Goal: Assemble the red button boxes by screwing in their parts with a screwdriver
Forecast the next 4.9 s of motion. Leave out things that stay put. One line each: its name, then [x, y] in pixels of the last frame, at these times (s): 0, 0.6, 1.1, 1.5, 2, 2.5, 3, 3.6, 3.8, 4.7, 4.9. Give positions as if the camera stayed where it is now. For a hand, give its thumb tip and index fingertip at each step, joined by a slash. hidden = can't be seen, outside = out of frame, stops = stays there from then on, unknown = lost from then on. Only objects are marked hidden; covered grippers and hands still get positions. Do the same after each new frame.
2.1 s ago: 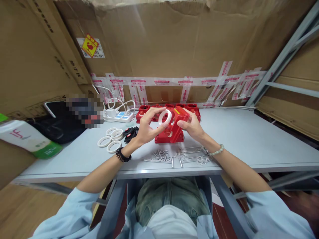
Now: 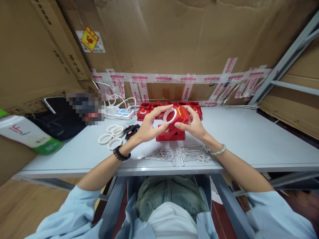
left hand: [170, 124]/[174, 107] [171, 123]/[171, 107] [172, 123]/[170, 110] [171, 129]/[175, 112] [171, 125]/[174, 110] [171, 125]/[173, 109] [171, 122]/[169, 111] [170, 125]/[172, 109] stops
right hand: [173, 128]/[179, 111] [172, 132]/[182, 108] stops

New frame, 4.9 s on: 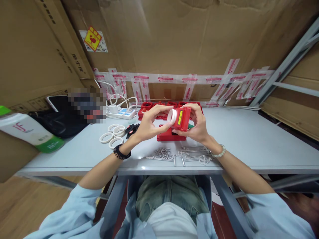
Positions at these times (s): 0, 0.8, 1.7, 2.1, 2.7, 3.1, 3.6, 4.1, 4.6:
white plastic ring: [172, 118] [171, 118] [172, 120] [174, 124] [172, 122] [162, 113] [172, 118] stops
left hand: [172, 124]/[174, 109] [173, 120]/[170, 113] [173, 129]/[174, 112] [175, 132]/[177, 118] [173, 130]/[173, 113] [165, 112]/[165, 111] [174, 123]/[172, 110] stops
right hand: [173, 134]/[184, 108] [172, 133]/[182, 109] [173, 135]/[182, 109] [178, 129]/[181, 113] [175, 134]/[178, 114] [175, 129]/[185, 109] [172, 134]/[182, 108] stops

